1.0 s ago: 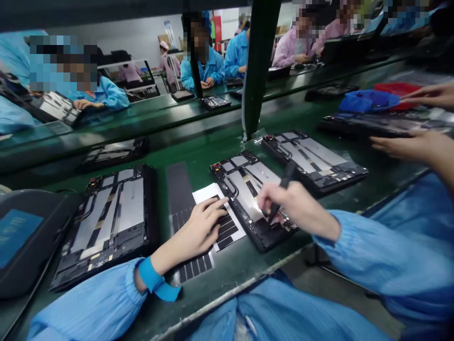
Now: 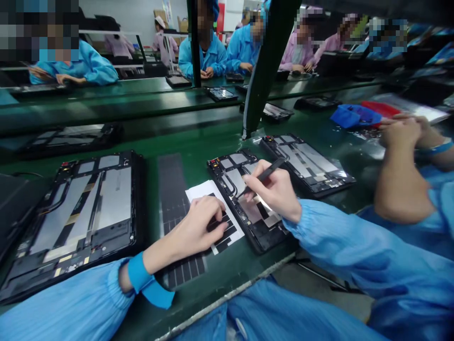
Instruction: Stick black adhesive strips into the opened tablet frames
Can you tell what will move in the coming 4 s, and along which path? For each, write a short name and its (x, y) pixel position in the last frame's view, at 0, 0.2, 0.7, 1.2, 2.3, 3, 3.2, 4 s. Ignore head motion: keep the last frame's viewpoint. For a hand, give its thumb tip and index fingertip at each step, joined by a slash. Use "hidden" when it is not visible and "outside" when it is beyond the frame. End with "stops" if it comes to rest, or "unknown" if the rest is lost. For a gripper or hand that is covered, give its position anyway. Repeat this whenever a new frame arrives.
black tweezers: (262, 176) (256, 181) (251, 181) (263, 185) (207, 219) (228, 170) (228, 167) (229, 165)
left hand: (222, 224)/(222, 223) (221, 209)/(220, 209) (219, 211)/(220, 209) (222, 214)/(230, 215) (188, 240)/(188, 235) (218, 218)/(219, 213) (218, 221)/(221, 219) (219, 220)/(226, 225)
right hand: (245, 184)/(256, 190) (240, 178)/(250, 187) (237, 181)/(246, 190) (245, 183)/(251, 190) (194, 229)/(199, 231) (221, 171)/(228, 178) (220, 167)/(225, 175) (222, 166)/(223, 171)

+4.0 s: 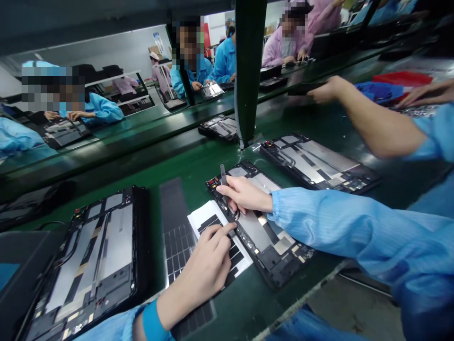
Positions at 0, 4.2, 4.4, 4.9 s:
black tweezers: (226, 186) hidden (337, 188) (262, 254)
opened tablet frame: (222, 128) hidden (259, 215) (259, 215)
left hand: (223, 250)/(230, 256) (218, 262)/(224, 248) (220, 257)/(226, 249) (227, 263)/(236, 250)

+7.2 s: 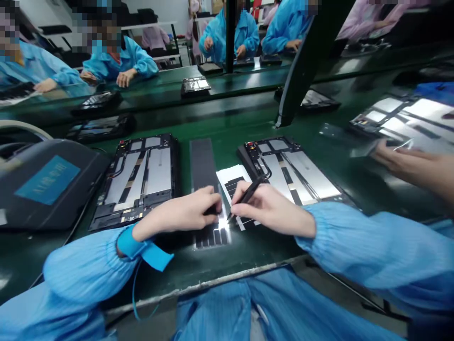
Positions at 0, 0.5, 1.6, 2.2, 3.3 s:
black tweezers: (245, 198) (243, 212) (264, 148) (266, 146) (269, 142)
left hand: (219, 212)/(222, 211) (219, 224)/(218, 218) (252, 193)/(252, 191) (253, 195)/(261, 197) (270, 214)/(273, 213)
right hand: (233, 207)/(238, 208) (228, 218)/(231, 219) (257, 149)/(261, 156) (258, 147)/(264, 154) (260, 140)/(263, 150)

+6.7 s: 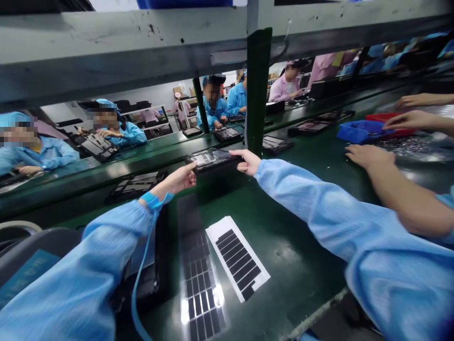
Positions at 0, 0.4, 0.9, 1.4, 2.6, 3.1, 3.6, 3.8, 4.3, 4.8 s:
black tweezers: hidden (366, 222) (311, 241) (256, 261) (268, 232) (250, 263) (219, 278) (218, 277) (253, 212) (247, 207)
opened tablet frame: (214, 159) (293, 229) (270, 234) stops
left hand: (197, 163)/(200, 174) (239, 291)/(254, 277) (242, 278)/(244, 265) (242, 277)/(246, 266) (242, 257)/(243, 254) (217, 254)/(225, 252) (210, 296)/(212, 284) (211, 296)/(212, 283) (235, 253)/(237, 249) (241, 262)/(241, 268)
right hand: (226, 152)/(233, 157) (339, 223)/(338, 222) (314, 219)/(300, 235) (247, 276)/(248, 271) (252, 233)/(262, 242) (232, 282)/(235, 279) (206, 294)/(214, 294) (204, 297)/(212, 296) (243, 211)/(253, 217) (238, 208)/(245, 215)

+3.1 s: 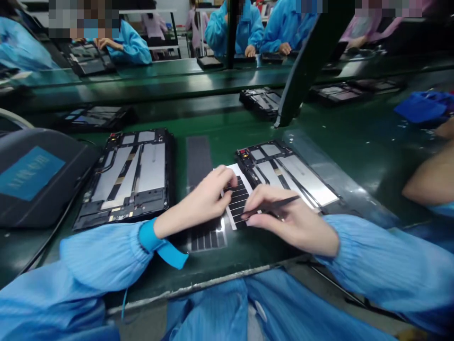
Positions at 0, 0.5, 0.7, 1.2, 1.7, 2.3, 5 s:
black tweezers: (273, 205) (230, 211) (229, 211) (280, 162) (270, 157) (270, 156) hidden
opened tablet frame: (264, 101) (264, 101) (264, 101) (264, 101) (264, 101) (264, 101) (205, 110)
left hand: (229, 193)/(237, 192) (214, 223)/(216, 215) (214, 223)/(216, 214) (247, 196)/(249, 193) (249, 205)/(251, 209) (245, 205)/(253, 211) unknown
right hand: (247, 216)/(251, 215) (216, 221)/(223, 222) (213, 222)/(220, 223) (270, 157)/(276, 168) (261, 155)/(264, 165) (262, 155)/(263, 162) (228, 109)/(228, 112)

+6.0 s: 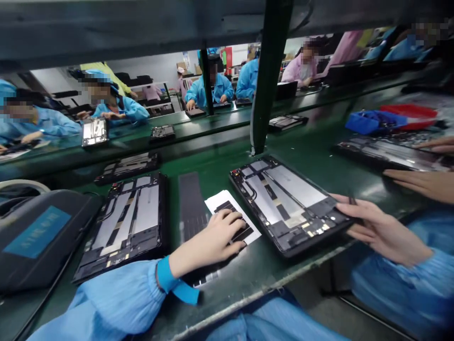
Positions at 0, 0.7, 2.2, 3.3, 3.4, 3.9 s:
black tweezers: hidden (254, 230) (268, 188) (209, 222) (210, 225) (213, 224)
left hand: (245, 246)/(247, 234) (237, 240)/(241, 232) (244, 218)/(248, 210) (196, 242)/(194, 238) (201, 245)/(196, 236) (204, 245)/(198, 233)

